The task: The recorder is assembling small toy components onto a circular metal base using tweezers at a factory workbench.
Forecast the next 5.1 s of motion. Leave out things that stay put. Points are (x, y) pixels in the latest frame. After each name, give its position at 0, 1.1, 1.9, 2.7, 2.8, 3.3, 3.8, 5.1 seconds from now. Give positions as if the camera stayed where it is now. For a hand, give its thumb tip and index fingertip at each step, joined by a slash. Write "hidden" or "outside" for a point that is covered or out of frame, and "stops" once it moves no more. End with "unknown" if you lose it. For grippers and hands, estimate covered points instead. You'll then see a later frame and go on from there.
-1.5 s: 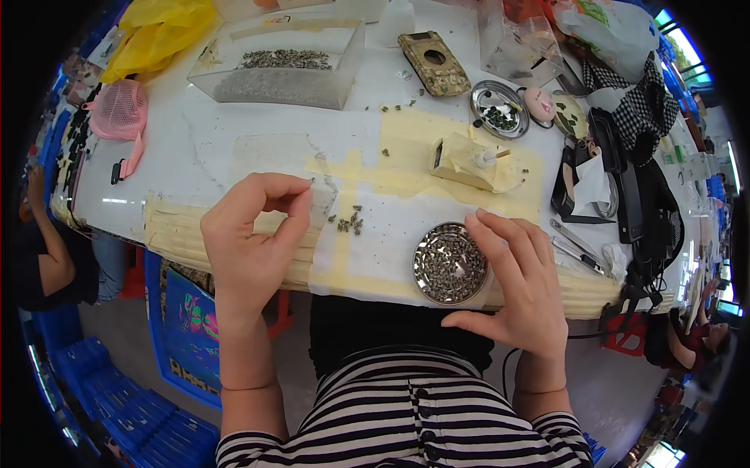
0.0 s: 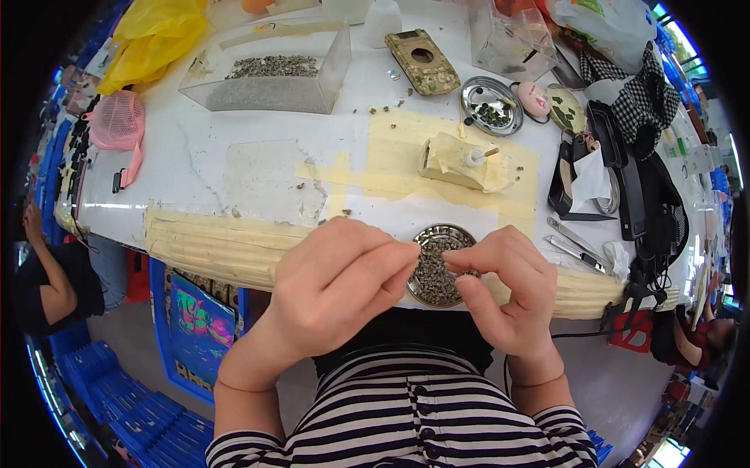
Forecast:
tiny olive-grey toy part: hidden (421, 251) (410, 247) (409, 248) (407, 249) (404, 248) (408, 252) (416, 265)
left hand: (391, 252)/(407, 240) (409, 258)/(410, 246) (390, 250)/(407, 245) (395, 257)/(398, 249) (385, 248)/(395, 251) (381, 242)/(396, 250) (390, 259)/(397, 258) (405, 270)/(402, 257)
right hand: (453, 278)/(457, 257) (432, 256)/(434, 251) (424, 250)/(422, 242) (425, 252)/(422, 239) (424, 253)/(419, 237) (418, 255)/(415, 241) (420, 259)/(422, 246) (423, 271)/(422, 261)

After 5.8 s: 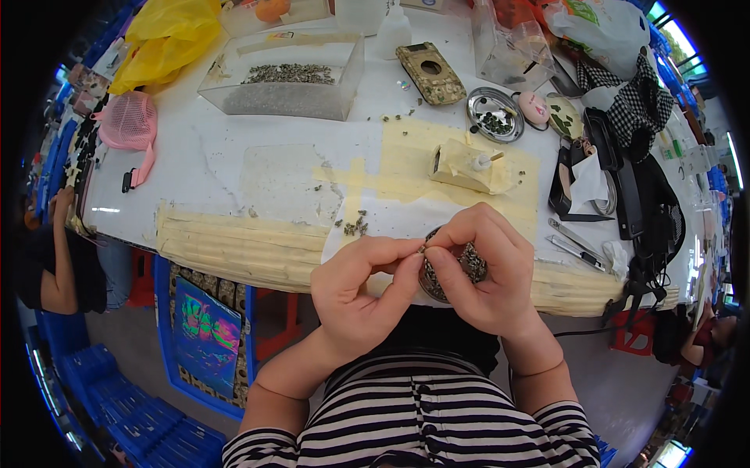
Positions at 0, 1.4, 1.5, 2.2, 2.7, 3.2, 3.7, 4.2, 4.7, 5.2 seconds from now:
left hand: (412, 261)/(414, 244) (404, 254)/(415, 248) (403, 254)/(415, 248) (407, 257)/(414, 247) (410, 263)/(415, 242) (413, 267)/(412, 251) (414, 268)/(415, 251) (414, 258)/(416, 241) (425, 268)/(440, 253) (338, 242)/(336, 232)
right hand: (432, 251)/(440, 246) (431, 249)/(432, 241) (431, 249)/(432, 241) (432, 249)/(434, 239) (429, 254)/(432, 240) (436, 257)/(430, 243) (438, 257)/(430, 243) (435, 256)/(432, 243) (493, 239)/(492, 230) (503, 238)/(502, 229)

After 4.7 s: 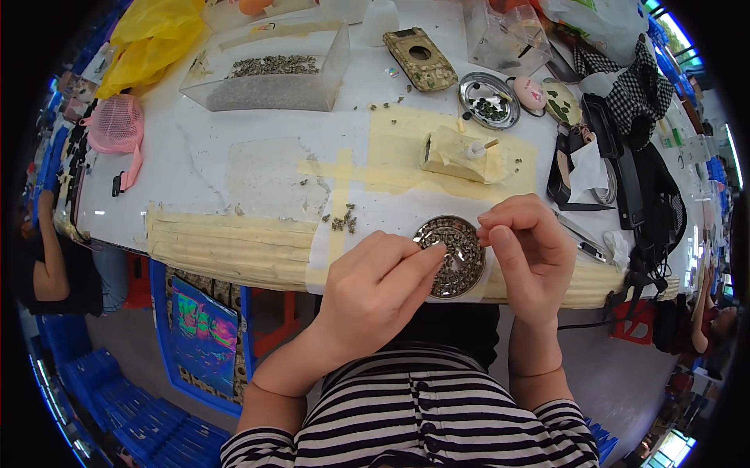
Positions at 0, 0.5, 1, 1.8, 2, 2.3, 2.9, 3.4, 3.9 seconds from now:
tiny olive-grey toy part: hidden hidden hidden hidden hidden hidden hidden (416, 225) (398, 231)
left hand: (420, 262)/(434, 247) (328, 237)/(325, 227) (351, 209)/(345, 209) (370, 216)/(370, 205) (369, 220)/(370, 210) (374, 235)/(378, 223) (411, 253)/(412, 244) (409, 224)/(405, 223) (381, 219)/(388, 218)
right hand: (490, 232)/(489, 222) (500, 230)/(499, 221) (493, 232)/(493, 225) (455, 233)/(456, 218) (470, 230)/(471, 216) (469, 245)/(473, 233) (466, 251)/(472, 240) (461, 254)/(469, 245) (435, 252)/(444, 240)

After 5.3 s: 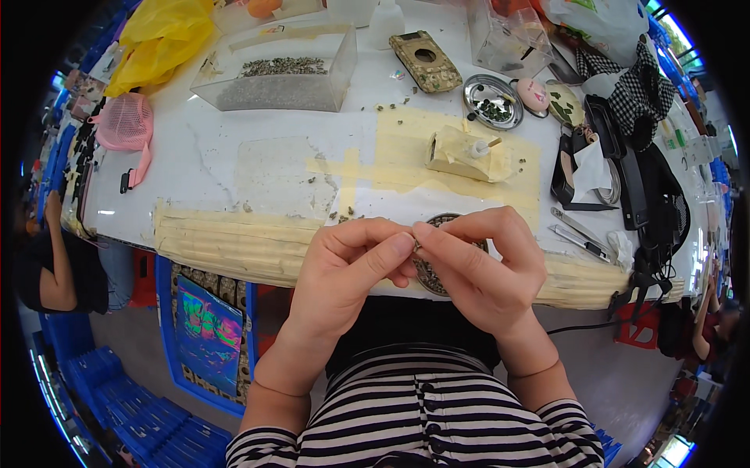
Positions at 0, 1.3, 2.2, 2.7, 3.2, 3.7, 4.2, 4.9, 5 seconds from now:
left hand: (397, 238)/(415, 237) (411, 265)/(410, 248) (435, 310)/(434, 286) (405, 339)/(396, 325) (463, 359)/(454, 349) (502, 350)/(498, 338) (477, 377)/(469, 377) (349, 373)/(335, 371) (333, 378)/(324, 372)
right hand: (436, 254)/(422, 225) (436, 264)/(432, 247) (468, 278)/(475, 279) (449, 286)/(459, 301) (511, 309)/(489, 326) (545, 313)/(527, 318) (532, 324)/(515, 331) (422, 326)/(407, 333) (431, 299)/(406, 312)

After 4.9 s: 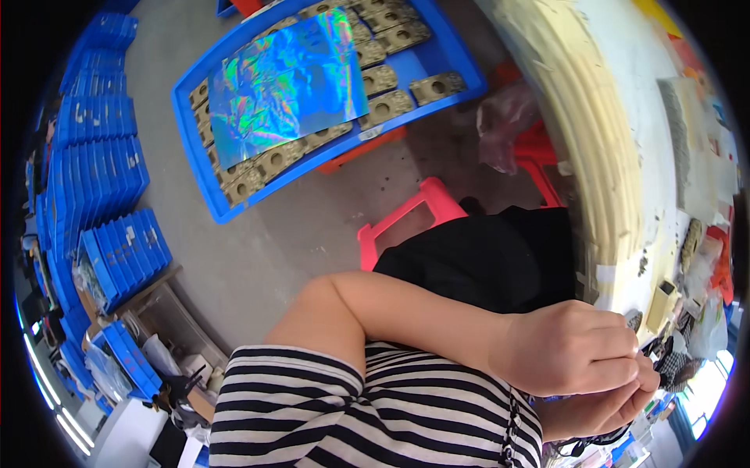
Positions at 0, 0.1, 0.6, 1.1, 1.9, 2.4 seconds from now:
left hand: (617, 377)/(615, 368) (621, 376)/(617, 365) (635, 334)/(625, 326) (627, 321)/(610, 324) (616, 371)/(621, 363) (613, 386)/(623, 379)
right hand: (638, 378)/(619, 370) (643, 367)/(628, 358) (656, 345)/(638, 341) (652, 343)/(633, 349) (630, 375)/(616, 375) (634, 380)/(614, 381)

